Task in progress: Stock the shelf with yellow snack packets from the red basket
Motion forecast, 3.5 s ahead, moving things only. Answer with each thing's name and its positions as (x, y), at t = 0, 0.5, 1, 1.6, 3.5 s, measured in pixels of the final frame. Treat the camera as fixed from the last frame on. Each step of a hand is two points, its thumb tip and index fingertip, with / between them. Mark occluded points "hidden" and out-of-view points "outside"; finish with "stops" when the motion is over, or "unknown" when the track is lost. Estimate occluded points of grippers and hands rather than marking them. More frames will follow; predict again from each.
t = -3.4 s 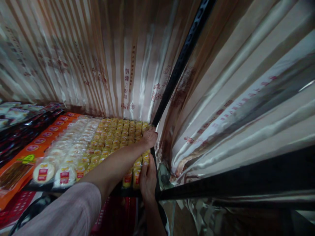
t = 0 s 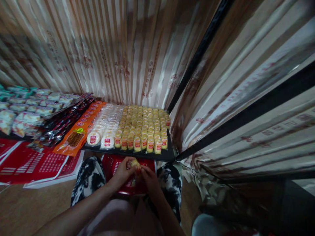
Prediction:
yellow snack packet: (136, 167) (151, 140) (171, 119) (172, 122) hidden
left hand: (138, 167)/(135, 161) (151, 140)/(152, 134) (172, 118)/(172, 113) (173, 124)/(173, 122) (171, 121)/(170, 121)
right hand: (142, 169)/(139, 167) (165, 150)/(163, 144) (168, 138)/(168, 134) (168, 139)/(169, 134) (173, 130)/(169, 129)

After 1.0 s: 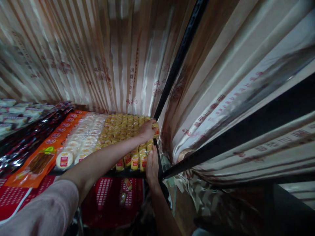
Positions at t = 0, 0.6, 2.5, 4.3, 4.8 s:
left hand: (156, 128)/(156, 122) (158, 133)/(159, 131) (157, 130)/(156, 129) (124, 175)/(125, 177) unknown
right hand: (152, 152)/(154, 146) (152, 153)/(154, 146) (158, 140)/(155, 138) unknown

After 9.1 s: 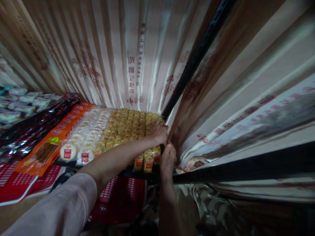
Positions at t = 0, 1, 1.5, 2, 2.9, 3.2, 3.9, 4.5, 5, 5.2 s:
yellow snack packet: hidden hidden hidden hidden (107, 191) (116, 188) (137, 156) (169, 137) (167, 138) hidden

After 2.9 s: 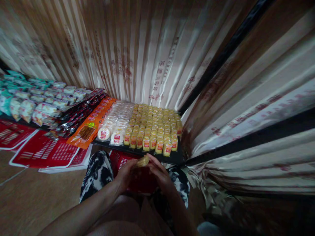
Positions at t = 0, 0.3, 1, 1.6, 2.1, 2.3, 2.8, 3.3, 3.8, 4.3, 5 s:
yellow snack packet: (143, 161) (149, 160) (164, 139) (186, 129) (185, 131) hidden hidden hidden hidden hidden (181, 131)
left hand: (138, 161)/(139, 161) (147, 162)/(149, 170) (167, 139)/(165, 134) (188, 130)/(188, 127) (186, 132)/(185, 130) (185, 131)/(183, 130) (183, 129)/(183, 130) (183, 128)/(184, 129) (183, 128)/(183, 129) (183, 129)/(185, 128) (164, 159)/(170, 158)
right hand: (151, 165)/(148, 154) (151, 163)/(149, 155) (179, 149)/(180, 143) (181, 143)/(180, 139) (187, 141)/(185, 138) (185, 137)/(182, 134) (185, 137)/(182, 133) (184, 138)/(179, 135) (185, 138)/(181, 135) (186, 140)/(181, 136) (167, 155)/(173, 151)

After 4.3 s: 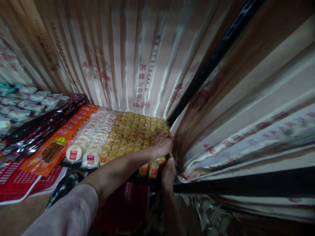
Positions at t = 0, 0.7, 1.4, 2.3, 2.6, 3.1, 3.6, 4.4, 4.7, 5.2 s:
left hand: (170, 145)/(172, 143) (144, 190)/(151, 188) (138, 190)/(146, 188) (138, 186)/(146, 176) (139, 185)/(147, 176) (124, 187)/(133, 180) (118, 187)/(123, 173) (120, 181)/(125, 170) (120, 179)/(124, 167) (121, 178)/(128, 167)
right hand: (172, 159)/(168, 152) (151, 179)/(158, 172) (148, 175)/(158, 169) (154, 172)/(163, 166) (152, 169)/(162, 161) (152, 170)/(162, 162) (131, 183)/(131, 175) (127, 179)/(127, 170) (128, 179)/(128, 170) (133, 182)/(132, 173)

